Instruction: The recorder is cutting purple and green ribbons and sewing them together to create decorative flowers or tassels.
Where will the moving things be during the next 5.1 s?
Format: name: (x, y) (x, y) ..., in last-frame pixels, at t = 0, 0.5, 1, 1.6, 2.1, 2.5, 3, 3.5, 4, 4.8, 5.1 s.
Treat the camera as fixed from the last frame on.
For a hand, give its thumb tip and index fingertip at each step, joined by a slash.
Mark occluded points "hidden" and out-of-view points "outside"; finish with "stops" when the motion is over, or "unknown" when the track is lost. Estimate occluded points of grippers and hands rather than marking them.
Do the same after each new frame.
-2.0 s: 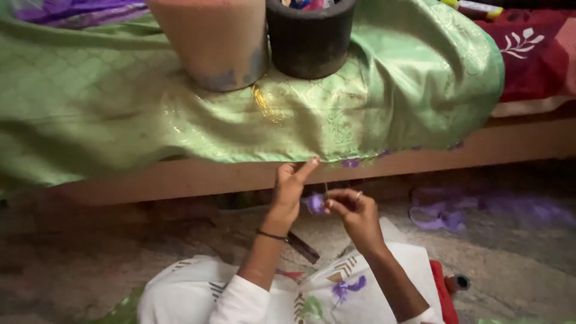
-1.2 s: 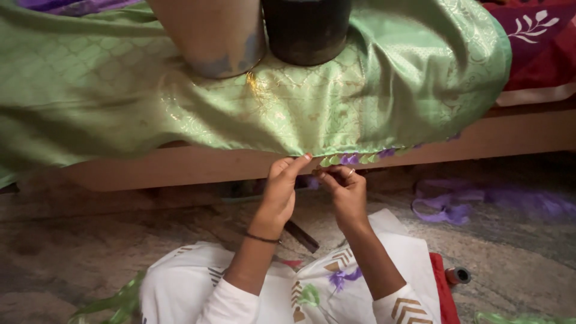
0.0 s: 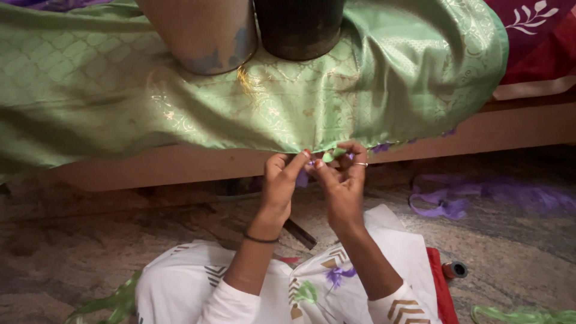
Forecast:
purple thread tassel: (303, 176) (306, 180) (318, 179) (325, 166) (330, 158) (319, 168) (322, 158) stops
purple thread tassel: (338, 274) (338, 274) (338, 274) (338, 274) (338, 274) (338, 274) (338, 274) (354, 255) (349, 232) (353, 223) (361, 227)
sewing needle: hidden hidden hidden hidden (340, 133) hidden hidden hidden (353, 213) (363, 187) (362, 184)
left hand: (306, 153)/(310, 158) (307, 131)/(308, 156) (324, 167)/(324, 150) (325, 149)/(330, 149) (321, 150)/(328, 142) (312, 156)/(320, 149) (310, 166)/(322, 141) (323, 186)/(330, 174) (340, 209)/(344, 207) (333, 208)/(329, 185) (346, 215)/(346, 207)
right hand: (321, 161)/(337, 144) (334, 151)/(323, 152) (337, 155)/(335, 154) (340, 127)/(337, 126) (351, 119)/(347, 118) (349, 174)/(346, 173) (348, 293)/(341, 288) (337, 277)/(340, 274) (360, 212)/(359, 210) (360, 195)/(356, 194) (361, 191)/(358, 189)

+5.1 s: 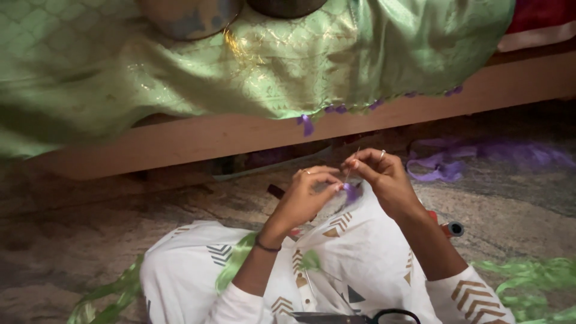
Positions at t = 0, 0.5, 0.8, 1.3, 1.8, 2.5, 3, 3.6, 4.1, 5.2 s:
purple thread tassel: (307, 124) (307, 124) (307, 124) (307, 124) (297, 125) (296, 132) (296, 144) (301, 140) (305, 137) (289, 133)
purple thread tassel: (350, 191) (348, 174) (347, 174) (345, 179) (346, 162) hidden hidden hidden (290, 115) (283, 125)
sewing needle: (356, 156) (367, 152) (367, 151) (350, 166) (346, 154) (318, 134) (296, 120) hidden hidden hidden
left hand: (340, 188)/(339, 181) (323, 172)/(326, 175) (323, 170)/(326, 173) (287, 110)/(285, 106) (296, 111)/(294, 114) (299, 131)/(298, 132) (298, 131)/(298, 131) (295, 138)/(296, 137) (302, 134)/(303, 134) (291, 133)/(302, 133)
right hand: (355, 163)/(351, 161) (365, 156)/(363, 155) (363, 156)/(362, 157) (356, 163)/(353, 161) (347, 151)/(347, 146) (315, 128)/(307, 122) (313, 136)/(315, 124) (293, 131)/(289, 119) (315, 85)/(312, 85) (319, 111)/(306, 116)

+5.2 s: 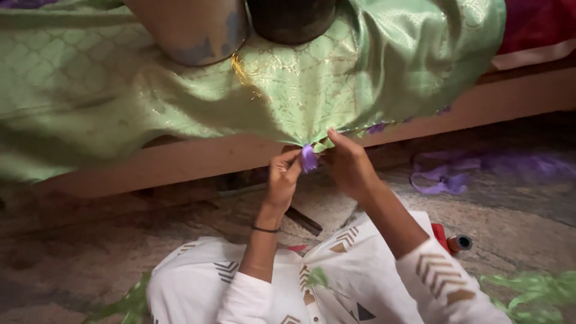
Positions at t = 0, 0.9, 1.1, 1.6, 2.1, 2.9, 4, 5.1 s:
brown comb: (304, 221) (304, 221) (304, 221) (304, 221) (304, 221) (298, 198) (328, 160) (374, 222)
left hand: (304, 155)/(315, 155) (305, 148)/(307, 150) (312, 158)/(308, 151) (307, 143)/(313, 150) (303, 134)/(310, 140) (312, 138)/(315, 139) (310, 142)/(315, 144) (311, 150)/(318, 153)
right hand: (331, 134)/(318, 138) (320, 157)/(314, 146) (309, 140)/(307, 149) (310, 157)/(308, 160) (296, 318)/(296, 309) (311, 214)/(307, 207) (347, 164)/(330, 150) (352, 216)/(352, 208)

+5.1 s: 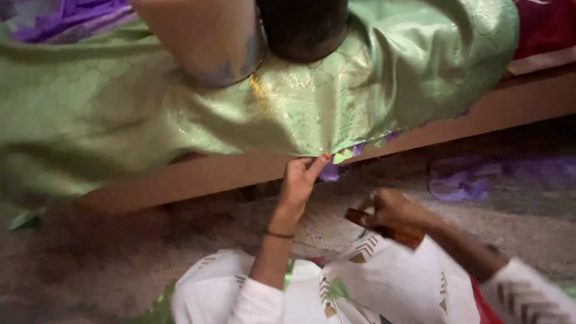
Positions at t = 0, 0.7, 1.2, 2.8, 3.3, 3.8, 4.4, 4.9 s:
brown comb: (387, 229) (391, 253) stops
left hand: (323, 159)/(329, 161) (324, 170)/(330, 168) (318, 163)/(324, 170) (322, 160)/(324, 160) stops
right hand: (364, 223)/(363, 215) (321, 152)/(318, 160) (329, 174)/(321, 175) (342, 193)/(347, 187) unknown

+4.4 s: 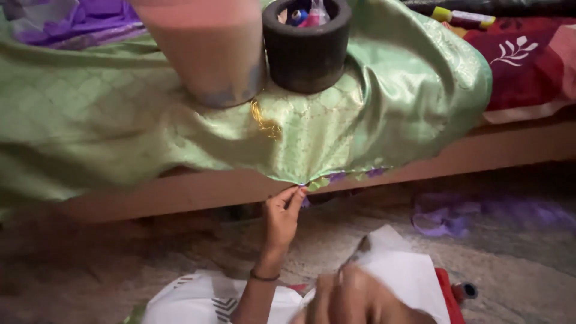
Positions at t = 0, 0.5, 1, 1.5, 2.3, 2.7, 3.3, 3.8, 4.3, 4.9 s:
purple thread tassel: (305, 199) (301, 201) (299, 199) (302, 202) (301, 198) (301, 196) (295, 196) (292, 194) (303, 204) (300, 202)
strand of gold thread: hidden (444, 297) (346, 221) (306, 190) hidden hidden hidden hidden hidden hidden
right hand: (402, 283)/(390, 292) (444, 250)/(427, 244) (395, 240)/(391, 240) (312, 188)/(310, 186) (288, 184)/(289, 177) (307, 204)/(301, 187) (319, 199)/(306, 186) (309, 190)/(303, 182) (312, 200)/(308, 193) (285, 187)/(287, 180)

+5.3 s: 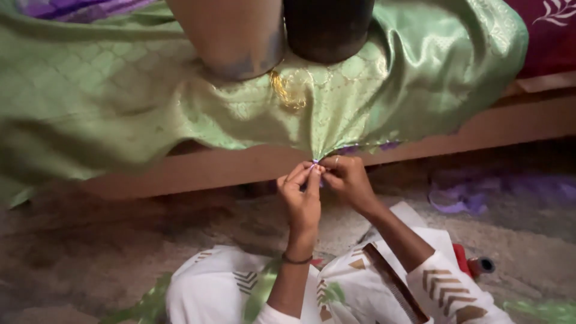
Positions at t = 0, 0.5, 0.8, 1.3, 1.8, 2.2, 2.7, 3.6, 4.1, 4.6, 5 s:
purple thread tassel: (318, 176) (317, 181) (335, 181) (333, 179) (324, 173) (328, 173) (325, 172) (318, 171) (323, 168) (327, 171) (331, 174)
strand of gold thread: hidden hidden (315, 164) (311, 161) (321, 162) (330, 164) (328, 163) (325, 161) (323, 159) hidden hidden
left hand: (318, 169)/(320, 170) (330, 174)/(324, 169) (334, 169)/(332, 171) (332, 170)/(329, 170) (340, 180)/(344, 164) (324, 164)/(323, 162) (326, 168)/(324, 163) (315, 155)/(315, 154) (315, 149)/(312, 150) (325, 157)/(328, 158) (327, 160)/(326, 153)
right hand: (323, 173)/(320, 166) (338, 178)/(330, 167) (344, 167)/(346, 162) (340, 163)/(334, 165) (340, 161)/(337, 159) (342, 166)/(339, 163) (335, 167)/(334, 162) (338, 163)/(337, 164) (336, 163)/(335, 163) (337, 170)/(337, 169) (340, 159)/(339, 143)

